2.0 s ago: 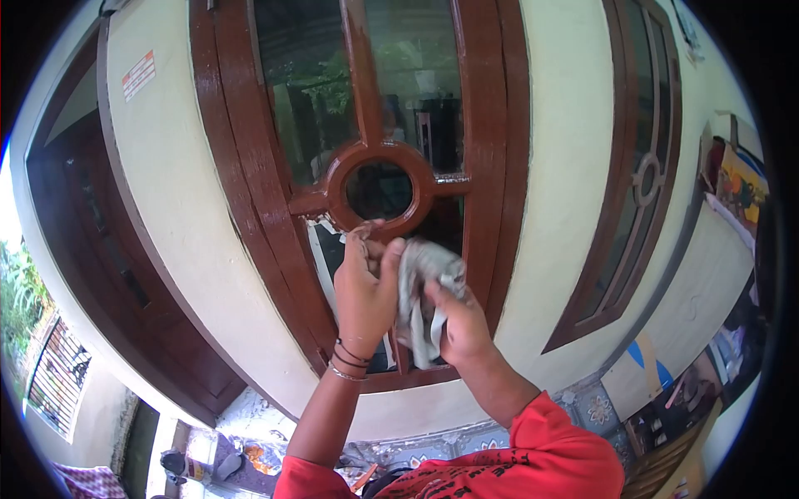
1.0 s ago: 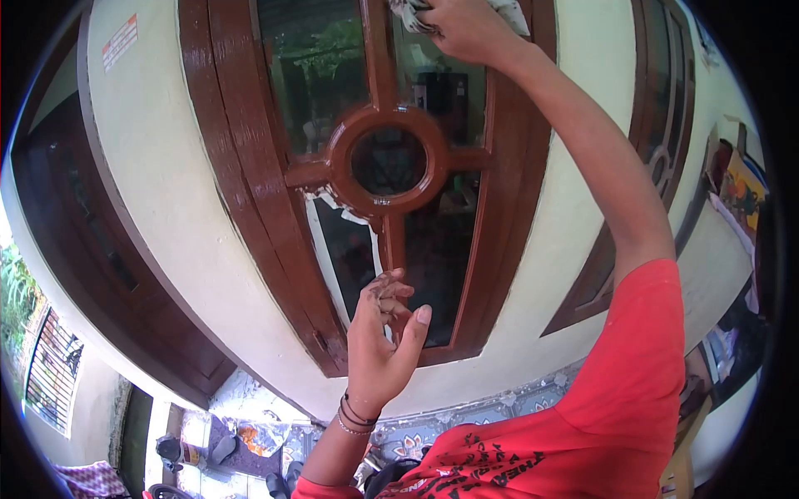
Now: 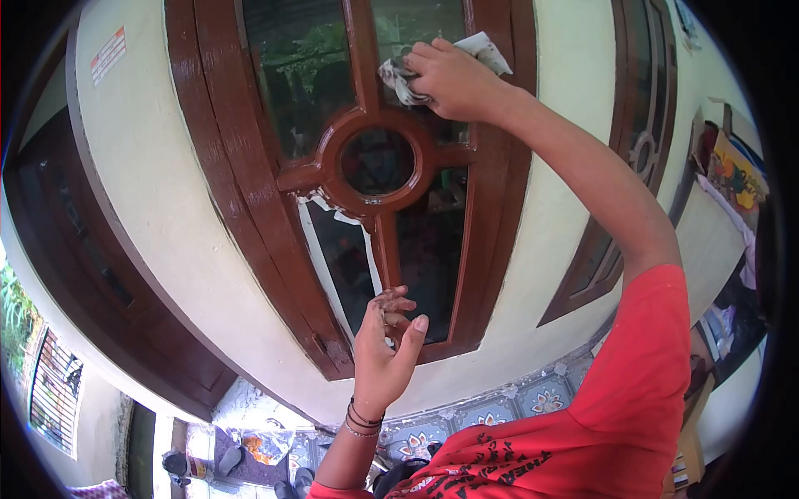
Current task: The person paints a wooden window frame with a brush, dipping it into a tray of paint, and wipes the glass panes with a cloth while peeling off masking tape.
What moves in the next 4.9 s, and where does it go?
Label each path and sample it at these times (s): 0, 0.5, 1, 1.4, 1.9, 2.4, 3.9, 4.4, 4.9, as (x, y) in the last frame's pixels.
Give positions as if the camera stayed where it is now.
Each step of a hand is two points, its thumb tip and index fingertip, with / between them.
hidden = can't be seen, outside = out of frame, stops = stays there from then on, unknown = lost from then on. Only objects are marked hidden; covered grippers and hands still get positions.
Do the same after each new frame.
paint-stained white cloth: (406, 80) (411, 98) (465, 89) (415, 99) (411, 108) (484, 156) (308, 82) (328, 168) (356, 224)
left hand: (422, 320)/(403, 298) (416, 328)/(393, 296) (414, 320)/(390, 297) (407, 324)/(391, 302) (398, 321)/(388, 306) (407, 324)/(400, 309) (329, 387)/(326, 367) (334, 402)/(335, 382) (311, 396)/(315, 381)
right hand: (427, 93)/(421, 90) (441, 105)/(433, 104) (455, 56)/(451, 49) (435, 98)/(409, 91) (429, 107)/(398, 102) (450, 122)/(433, 112) (316, 27)/(323, 34) (328, 116)/(340, 117) (359, 178)/(319, 173)

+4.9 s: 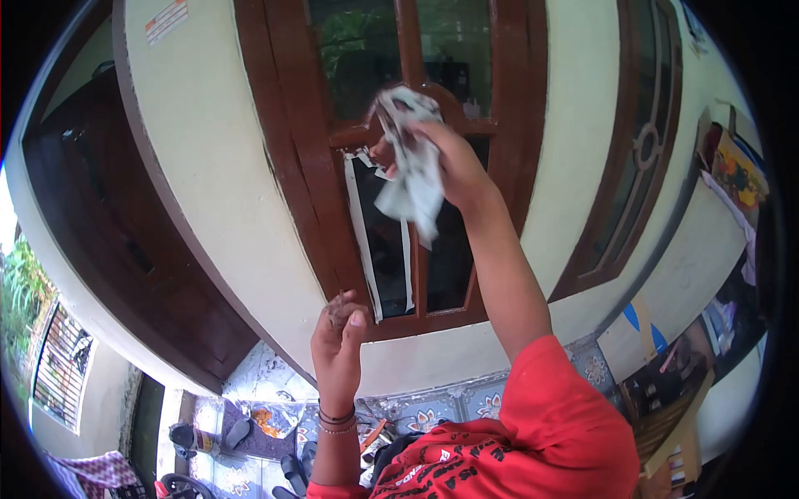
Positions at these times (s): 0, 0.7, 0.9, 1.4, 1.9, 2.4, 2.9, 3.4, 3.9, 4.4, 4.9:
paint-stained white cloth: (409, 162) (459, 196) (458, 179) (431, 189) (371, 187) (365, 129) (362, 126) outside outside (394, 2) (391, 41)
left hand: (357, 315)/(360, 305) (441, 225)/(442, 223) (468, 230)/(459, 218) (438, 205)/(398, 176) (365, 176)/(358, 164) (375, 129)/(370, 119) (354, 111)/(369, 105) outside (375, 4)/outside (379, 19)/(389, 10) (373, 57)/(383, 56)
right hand: (415, 126)/(382, 122) (486, 162)/(465, 158) (479, 156)/(458, 153) (457, 168)/(435, 163) (392, 187)/(370, 197) (412, 137)/(413, 134) (420, 94)/(401, 87) (520, 144)/(507, 129) (553, 156)/(541, 149) (554, 169)/(542, 163) (529, 173)/(515, 165)

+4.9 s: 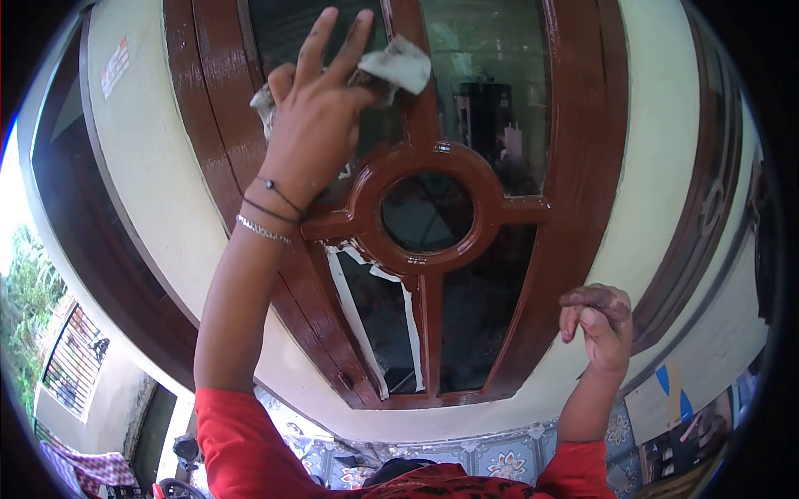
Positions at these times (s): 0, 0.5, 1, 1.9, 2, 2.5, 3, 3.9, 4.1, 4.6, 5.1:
paint-stained white cloth: (381, 71) (382, 150) (349, 182) (306, 309) (341, 340) (364, 379) (422, 279) (326, 199) (320, 209) (304, 215) (286, 167)
left hand: (352, 102)/(368, 98) (342, 174)/(365, 166) (321, 204)/(340, 199) (318, 346)/(307, 306) (352, 368)/(340, 325) (321, 374)/(318, 354) (384, 398)/(374, 358) (327, 398)/(327, 382) (313, 399)/(313, 380) (313, 399)/(308, 375) (306, 398)/(291, 368)
right hand: (586, 316)/(568, 298) (583, 381)/(564, 363) (576, 367)/(560, 351) (409, 394)/(398, 358) (369, 389)/(368, 356) (378, 371)/(362, 342) (405, 270)/(401, 222) (340, 189)/(342, 189) (347, 214)/(348, 212) (325, 218)/(309, 209) (296, 176)/(294, 167)

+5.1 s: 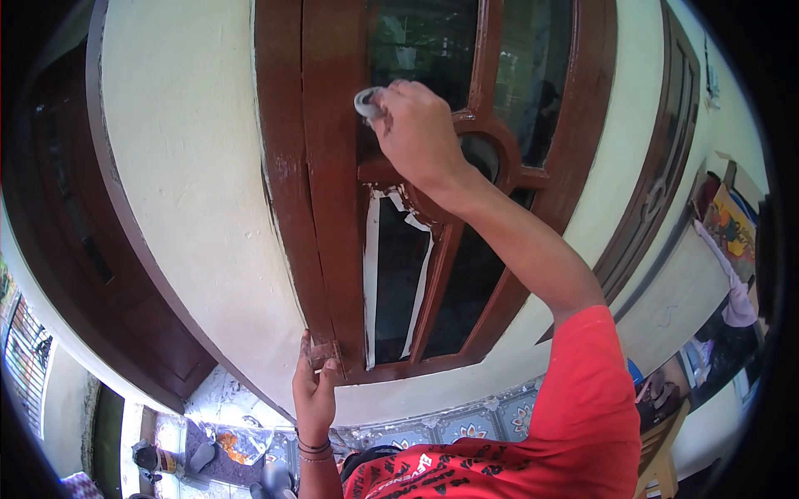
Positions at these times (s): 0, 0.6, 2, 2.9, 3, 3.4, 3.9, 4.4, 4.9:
paint-stained white cloth: (368, 104) (400, 7) (407, 321) outside outside (401, 8) (419, 132) (432, 251) (419, 309)
left hand: (332, 361)/(306, 332) (318, 379)/(289, 349) (390, 333)/(382, 317) (421, 345)/(415, 334) (418, 344)/(412, 334) (393, 337)/(388, 331) (359, 330)/(346, 308) (427, 312)/(403, 297) (396, 286)/(405, 284)
right hand: (378, 114)/(376, 105) outside (437, 284)/(418, 280) (431, 1)/outside outside (424, 37)/(411, 18) (424, 98)/(394, 90) (451, 250)/(420, 203) (469, 269)/(475, 255)

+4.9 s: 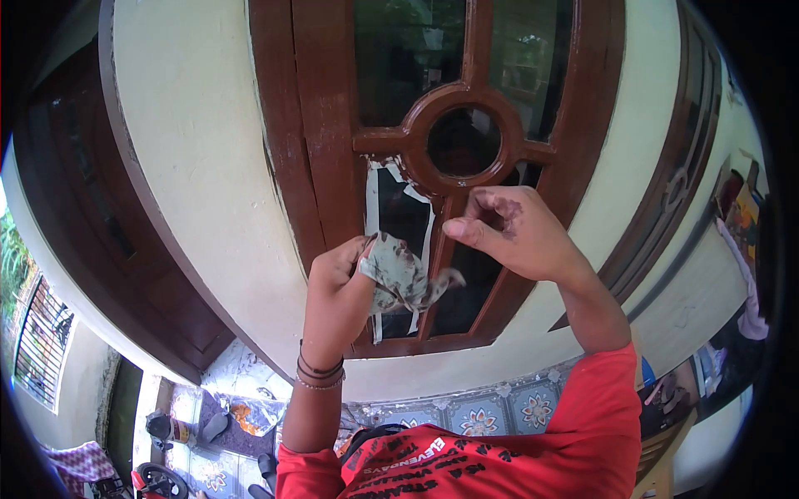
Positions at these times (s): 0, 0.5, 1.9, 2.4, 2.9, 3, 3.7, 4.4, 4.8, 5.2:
paint-stained white cloth: (402, 274) (435, 271) outside (385, 48) (442, 105) (440, 81) outside (366, 110) (370, 143) (416, 76)
left hand: (379, 250)/(390, 250) (394, 257)/(384, 258) (331, 251)/(333, 240) (332, 253)/(313, 225) (423, 177)/(412, 146) (434, 167)/(431, 123) (380, 279)/(363, 216) (396, 305)/(382, 241) (397, 306)/(379, 245) (367, 314)/(349, 275)
right hand: (449, 236)/(463, 224) (454, 241)/(431, 238) (426, 26)/(432, 19) outside (446, 106)/(416, 86) (421, 95)/(405, 79) outside (390, 114)/(393, 106) (391, 138)/(393, 135) (421, 96)/(416, 86)

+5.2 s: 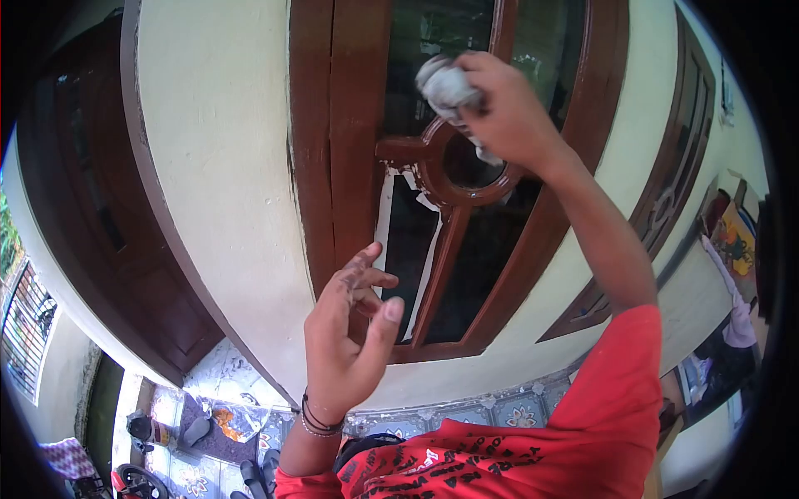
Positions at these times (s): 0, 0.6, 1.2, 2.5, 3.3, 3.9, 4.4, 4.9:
paint-stained white cloth: (449, 91) (455, 248) outside (448, 41) (463, 24) (421, 125) (449, 83) (415, 106)
left hand: (399, 306)/(381, 269) (416, 226)/(418, 221) (470, 144)/(422, 98) (427, 270)/(418, 246) (428, 290)/(418, 258) (408, 298)/(399, 264) (411, 289)/(410, 281) (416, 296)/(407, 266)
right hand: (452, 109)/(448, 100) (508, 222)/(475, 207) outside (436, 69)/(421, 45) (431, 45)/(433, 46) (424, 152)/(399, 122) (438, 100)/(424, 85) (442, 123)/(433, 119)

